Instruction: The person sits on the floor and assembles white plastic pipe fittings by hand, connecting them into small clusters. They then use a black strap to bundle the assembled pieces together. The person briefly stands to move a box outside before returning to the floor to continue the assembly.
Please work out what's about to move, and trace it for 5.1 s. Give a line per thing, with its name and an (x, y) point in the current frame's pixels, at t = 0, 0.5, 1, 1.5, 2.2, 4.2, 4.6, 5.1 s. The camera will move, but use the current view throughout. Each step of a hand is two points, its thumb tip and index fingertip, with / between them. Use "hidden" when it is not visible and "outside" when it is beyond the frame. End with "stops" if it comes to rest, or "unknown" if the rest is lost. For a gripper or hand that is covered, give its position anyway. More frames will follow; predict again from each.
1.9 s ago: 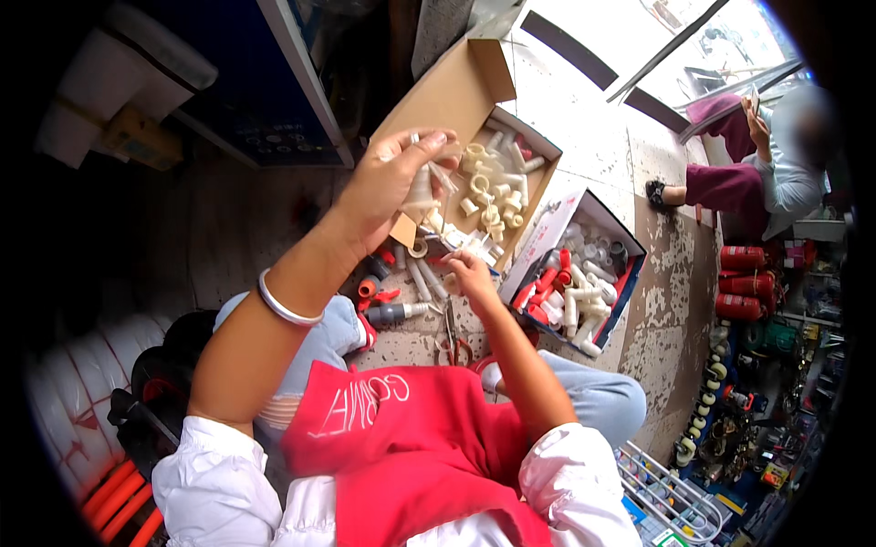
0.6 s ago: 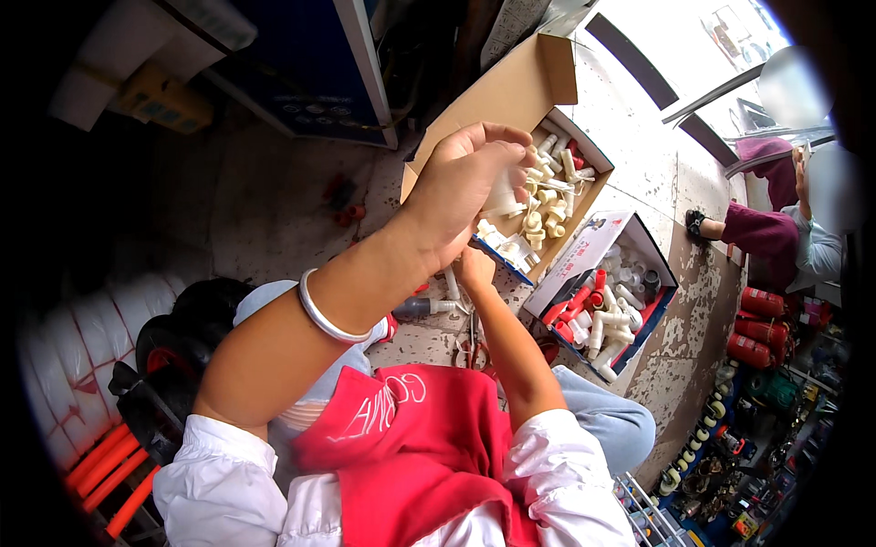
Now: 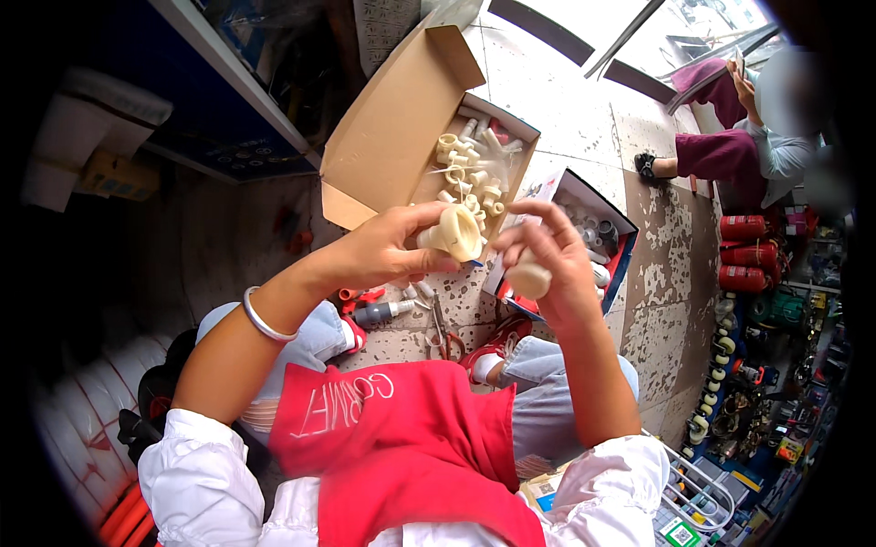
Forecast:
cream threaded socket fitting: (453, 232) (430, 272) (425, 275) (425, 282) (438, 240) hidden (450, 279) (450, 279)
cream threaded hose connector: (527, 279) (511, 271) (502, 277) (479, 281) (474, 243) hidden (451, 276) (451, 276)
white threaded pipe adapter: hidden hidden hidden hidden hidden (388, 200) (399, 210) (420, 207)
left hand: (461, 267)/(469, 233) (455, 301)/(475, 241) (447, 299)/(470, 238) (435, 284)/(433, 258) (439, 256)/(428, 219) (388, 179)/(394, 156) (404, 194)/(387, 187) (434, 213)/(416, 204)
right hand: (528, 223)/(511, 209) (496, 294)/(503, 252) (484, 299)/(491, 261) (460, 299)/(485, 269) (469, 250)/(470, 242) (435, 234)/(450, 229) (428, 223)/(431, 206) (469, 223)/(460, 224)

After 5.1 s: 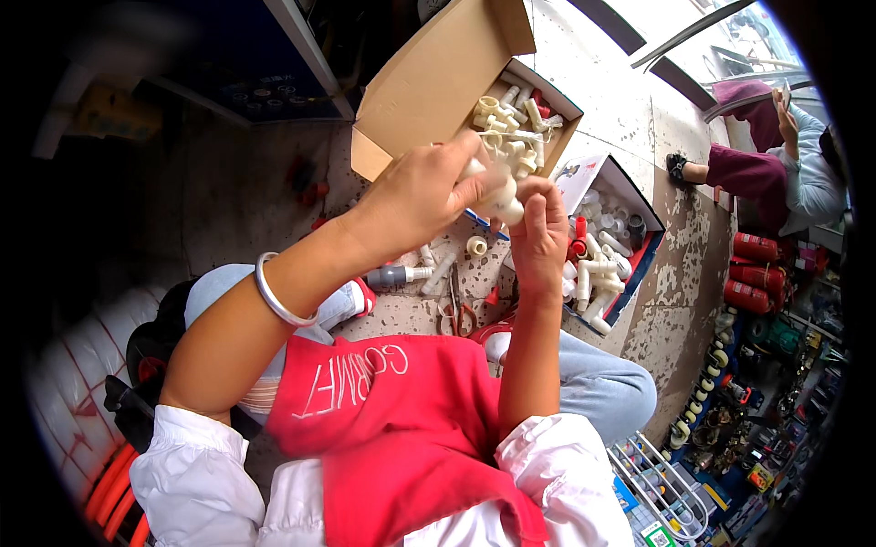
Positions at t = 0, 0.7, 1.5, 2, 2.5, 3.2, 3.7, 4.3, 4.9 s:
white threaded pipe adapter: (479, 171) (442, 148) (475, 135) (529, 244) (524, 239) (487, 260) (463, 289) (463, 252) (435, 263)
cream pipe coupling: (506, 205) (449, 237) stops
cream threaded socket fitting: hidden hidden (520, 157) (554, 243) (557, 247) (518, 264) (486, 293) (494, 273) (474, 253)
left hand: (497, 180)/(472, 166) (449, 124)/(451, 118) (476, 127)/(472, 120) (529, 271)/(543, 223) (535, 262)/(514, 213) (488, 283)/(484, 244) (469, 311)/(460, 275) (474, 262)/(465, 243) (491, 287)/(478, 240)
right hand: (528, 196)/(515, 196) (453, 227)/(468, 224) (543, 168)/(532, 141) (563, 260)/(557, 221) (562, 267)/(565, 230) (524, 279)/(521, 248) (496, 307)/(488, 279) (508, 292)/(506, 265) (509, 213)/(513, 205)

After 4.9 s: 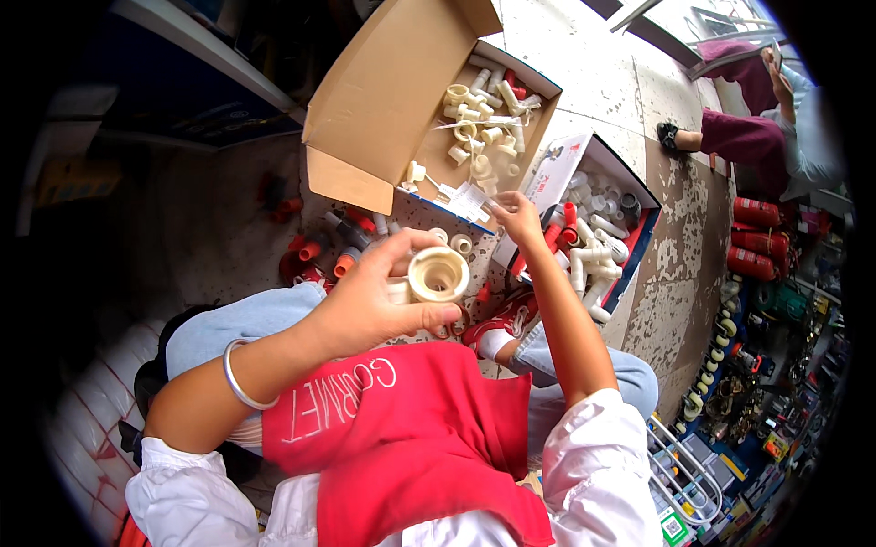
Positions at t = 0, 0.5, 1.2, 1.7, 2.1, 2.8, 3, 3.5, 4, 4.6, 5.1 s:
white threaded pipe adapter: (397, 290) (404, 291) (396, 270) (411, 296) (409, 302) (412, 314) (425, 357) (430, 321) (402, 269) (403, 209) (395, 207)
cream threaded socket fitting: (438, 275) (412, 234) (396, 253) (455, 372) (464, 359) (489, 357) (486, 384) (500, 389) (479, 287) (468, 275) (463, 276)
cream threaded hose connector: hidden (466, 204) (449, 159) (494, 463) (498, 387) (530, 381) (528, 405) (535, 387) (513, 290) (469, 267) (464, 266)
left hand: (456, 314)/(444, 256) (457, 322)/(452, 252) (450, 303)/(447, 228) (450, 331)/(470, 260) (456, 332)/(473, 267) (460, 350)/(471, 285) (468, 396)/(481, 337) (478, 348)/(477, 291) (445, 271)/(438, 240) (410, 211)/(416, 183) (401, 192)/(409, 176)
right hand: (491, 206)/(496, 197) (468, 190)/(475, 185) (466, 178)/(471, 148) (492, 316)/(492, 290) (484, 324)/(486, 286) (467, 335)/(492, 299) (474, 352)/(512, 337) (494, 270)/(500, 291) (507, 231)/(503, 248) (476, 271)/(485, 260) (474, 190)/(492, 179)

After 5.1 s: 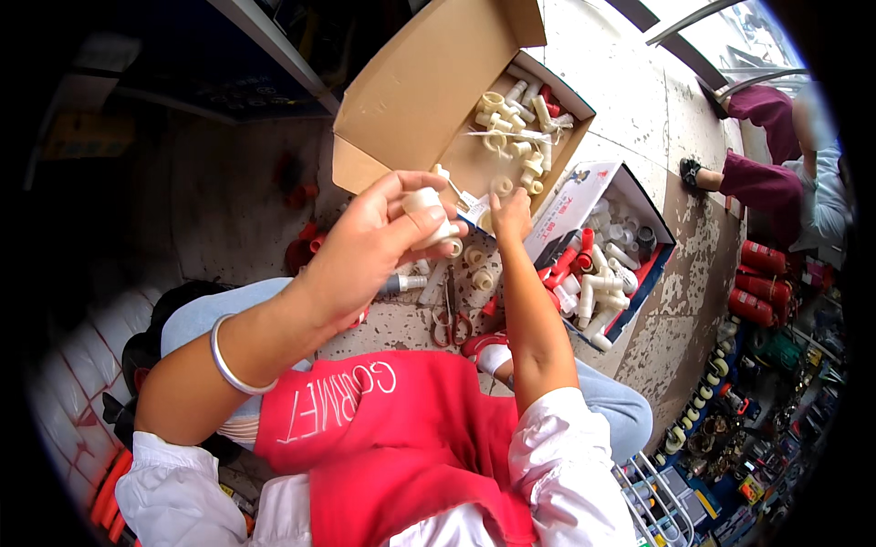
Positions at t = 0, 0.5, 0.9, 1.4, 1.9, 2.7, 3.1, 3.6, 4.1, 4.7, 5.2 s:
white threaded pipe adapter: (427, 216) (425, 220) (425, 228) (473, 210) hidden hidden hidden hidden hidden hidden hidden
cream threaded socket fitting: hidden hidden hidden (504, 224) (478, 301) (479, 230) (485, 295) (466, 307) (463, 294) (441, 323) (438, 324)
cream barbed hose connector: hidden hidden hidden hidden (538, 327) (539, 310) (558, 334) (523, 344) (517, 321) (478, 347) (484, 350)
cream flanged socket fitting: hidden hidden hidden hidden hidden (542, 343) (583, 353) (561, 347) (542, 342) hidden hidden
left hand: (439, 204)/(445, 185) (430, 200)/(448, 192) (430, 202)/(449, 198) (439, 202)/(444, 210) (481, 273)/(492, 304) (444, 232)/(476, 232) (468, 312)/(508, 268) (461, 340)/(477, 294) (455, 310)/(467, 277) (454, 343)/(457, 316) (455, 353)/(463, 324)
right hand: (494, 201)/(514, 193) (506, 202)/(514, 193) (512, 193)/(521, 178) (513, 204)/(509, 179) (551, 290)/(527, 257) (514, 321)/(529, 279) (538, 340)/(581, 293) (511, 356)/(532, 322) (500, 338)/(527, 308) (477, 358)/(488, 340) (465, 363)/(484, 329)

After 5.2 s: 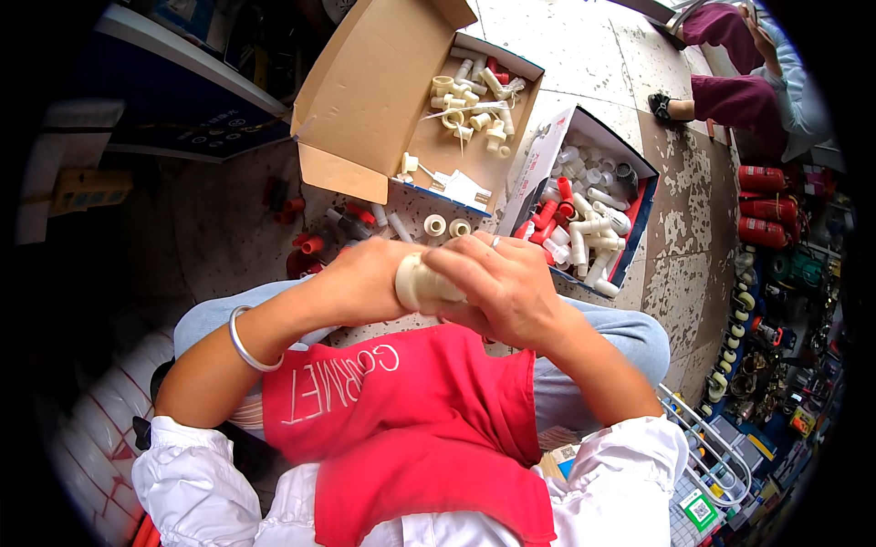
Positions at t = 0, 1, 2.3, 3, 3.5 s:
cream threaded socket fitting: (411, 282) hidden (410, 213) stops
cream barbed hose connector: (441, 284) hidden (410, 210) stops
cream flanged socket fitting: hidden hidden (451, 187) (434, 176) (455, 213)
cream threaded pipe adapter: hidden hidden (427, 147) (397, 171) (438, 200)
left hand: (429, 305)/(432, 276) (382, 177)/(372, 156) (379, 199)/(372, 165) (380, 169)/(370, 150) (416, 204)/(408, 188)
right hand: (433, 306)/(435, 263) (429, 219)/(435, 207) (445, 153)/(438, 146) (448, 153)/(433, 127) (454, 255)/(411, 146)

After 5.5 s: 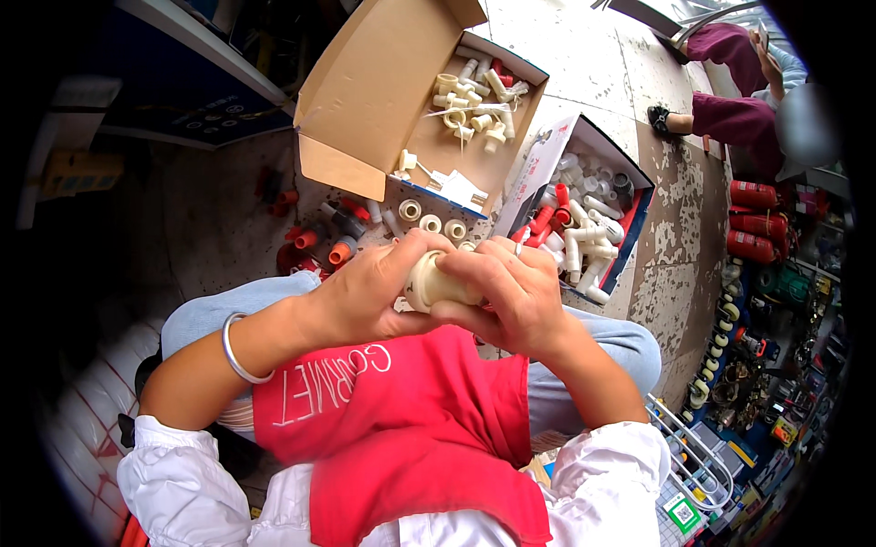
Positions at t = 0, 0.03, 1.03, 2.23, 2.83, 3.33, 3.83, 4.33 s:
cream flanged socket fitting: (441, 282) (442, 280) (445, 260) (456, 266) (455, 252) stops
cream threaded pipe adapter: (415, 283) (415, 281) (439, 262) (448, 273) (442, 247) stops
bunch of cream fittings: (458, 123) (458, 123) (458, 123) (458, 123) (458, 123) (443, 155) (429, 165) (326, 109)
thin white plastic strip: hidden hidden (438, 111) (438, 111) (438, 111) (425, 146) (367, 136) (640, 71)
left hand: (444, 321)/(454, 253) (446, 321)/(452, 256) (397, 234)/(398, 195) (391, 208)/(390, 179) (374, 213)/(374, 178) (385, 216)/(384, 186) (429, 157)/(452, 165) (329, 93)/(365, 97)
right hand: (441, 309)/(450, 263) (438, 310)/(453, 262) (453, 269)/(459, 258) (437, 273)/(443, 281) (477, 145)/(480, 132) (442, 163)/(448, 152) (441, 204)/(445, 170) (609, 126)/(596, 117)

